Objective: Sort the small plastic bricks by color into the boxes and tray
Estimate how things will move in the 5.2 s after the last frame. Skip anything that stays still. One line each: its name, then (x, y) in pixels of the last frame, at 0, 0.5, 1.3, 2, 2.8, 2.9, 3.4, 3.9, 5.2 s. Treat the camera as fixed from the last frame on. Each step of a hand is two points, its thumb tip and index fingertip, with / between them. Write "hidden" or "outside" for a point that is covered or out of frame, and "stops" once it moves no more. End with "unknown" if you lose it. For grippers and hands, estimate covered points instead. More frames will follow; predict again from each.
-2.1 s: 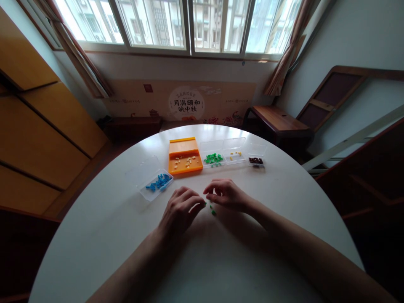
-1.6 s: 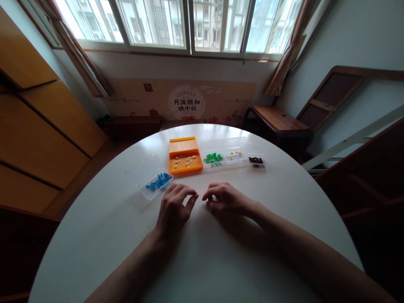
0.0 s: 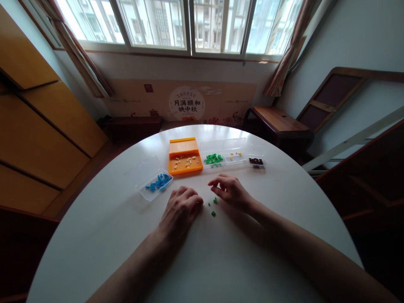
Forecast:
small green brick: (213, 214) (213, 214) (213, 214) (208, 207) (203, 200) (203, 200) (212, 175) hidden hidden
left hand: (201, 203)/(201, 207) (200, 198)/(199, 200) (203, 204)/(200, 205) (210, 214)/(211, 217) (201, 200)/(199, 203) (201, 200)/(199, 203) (202, 201)/(200, 205) (205, 206)/(209, 204) (199, 204)/(201, 207)
right hand: (212, 189)/(208, 187) (204, 200)/(200, 201) (213, 154)/(211, 152) (217, 184)/(214, 185) (205, 202)/(202, 202) (205, 201)/(203, 202) (212, 175)/(210, 176) (223, 165)/(223, 168) (212, 156)/(211, 157)

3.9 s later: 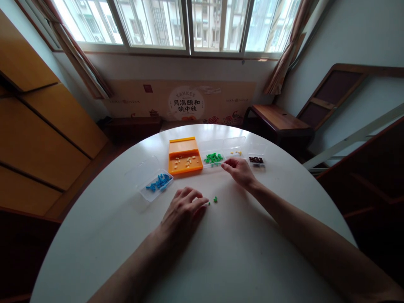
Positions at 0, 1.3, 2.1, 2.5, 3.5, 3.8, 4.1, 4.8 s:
clear box of blue bricks: (157, 183) (157, 183) (157, 183) (157, 183) (159, 185) (158, 186) (161, 185) (167, 172)
left hand: (204, 206)/(209, 204) (198, 203)/(200, 207) (199, 204)/(201, 206) (198, 203)/(200, 207) (166, 180)/(132, 152) (160, 189)/(153, 173) (166, 198)/(164, 185) (182, 151)/(172, 134)
right hand: (222, 165)/(222, 168) (211, 156)/(210, 156) (219, 200)/(214, 199) (215, 196)/(215, 200) (247, 158)/(254, 137) (258, 167)/(255, 157) (260, 171)/(256, 159) (232, 154)/(231, 136)

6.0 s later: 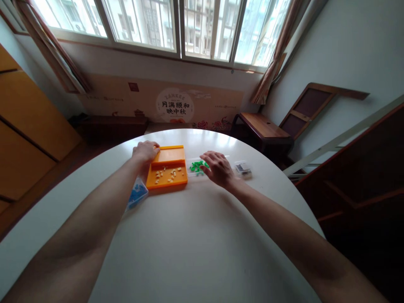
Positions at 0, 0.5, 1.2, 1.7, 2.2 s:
clear box of blue bricks: (137, 194) (137, 194) (130, 208) (162, 169) (170, 174)
clear box for green bricks: (199, 167) (199, 170) (201, 170) (225, 163) (229, 155)
bunch of green bricks: (199, 167) (199, 167) (200, 170) (225, 163) (230, 155)
left hand: (161, 150)/(159, 149) (161, 166)/(162, 158) (135, 219)/(139, 188) (165, 177)/(160, 155) (167, 188)/(167, 165)
right hand: (203, 168)/(200, 160) (203, 179)/(202, 168) (204, 179)/(200, 162) (227, 167)/(222, 152) (232, 165)/(229, 146)

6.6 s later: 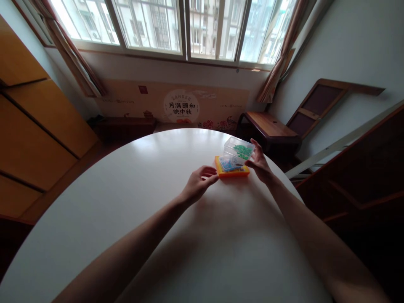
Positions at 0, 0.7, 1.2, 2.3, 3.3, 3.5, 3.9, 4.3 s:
left hand: (220, 176)/(216, 173) (225, 174)/(221, 154) (226, 173)/(223, 153) (160, 169)/(154, 159) (189, 181)/(176, 156) (209, 183)/(202, 157) (186, 214)/(182, 178) (174, 249)/(178, 204)

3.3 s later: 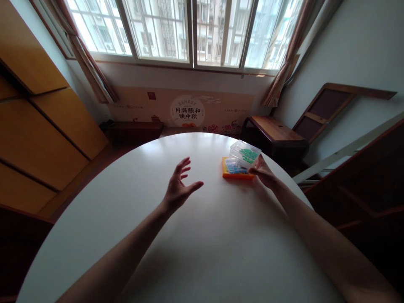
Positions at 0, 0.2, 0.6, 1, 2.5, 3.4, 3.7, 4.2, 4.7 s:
clear box for green bricks: (248, 154) (249, 154) (249, 154) (249, 154) (239, 150) (178, 193) (180, 195) (173, 198) (160, 189)
bunch of green bricks: (249, 155) (250, 155) (250, 155) (250, 155) (245, 153) (181, 193) (182, 194) (175, 197) (159, 190)
left hand: (202, 182)/(189, 159) (220, 185)/(214, 160) (199, 213)/(195, 180) (187, 247)/(190, 204) (239, 157)/(231, 141) (178, 199)/(178, 187) (179, 202)/(179, 191) (157, 180)/(167, 191) (147, 177)/(151, 183)
right hand: (250, 169)/(248, 151) (253, 168)/(255, 156) (255, 184)/(257, 176) (225, 249)/(210, 206) unknown

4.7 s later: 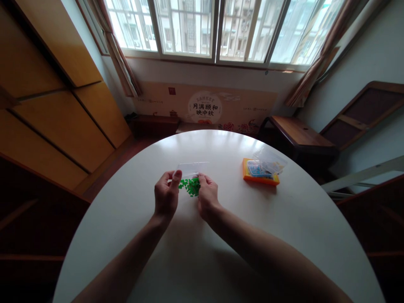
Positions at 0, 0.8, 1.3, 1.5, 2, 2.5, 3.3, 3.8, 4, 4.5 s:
clear box for green bricks: (191, 184) (198, 181) (198, 182) (195, 182) (164, 167) (135, 171) (157, 168) stops
bunch of green bricks: (191, 185) (200, 183) (199, 186) (198, 185) (196, 185) hidden hidden (170, 183) (167, 184) (165, 186)
left hand: (180, 171)/(181, 177) (206, 195)/(196, 168) (206, 193)/(197, 170) (204, 192)/(191, 169) (181, 176)/(156, 160) (153, 169)/(128, 161) (151, 176)/(154, 173) (148, 177)/(153, 172) (147, 176)/(152, 173) (149, 174)/(151, 171)
right hand: (199, 172)/(196, 174) (197, 174)/(195, 173) (200, 175)/(197, 176) (199, 175)/(194, 173) (200, 173)/(193, 173) (163, 175)/(168, 179) (163, 184)/(162, 185) (166, 194)/(174, 174) (159, 198)/(167, 175) (170, 193)/(171, 173)

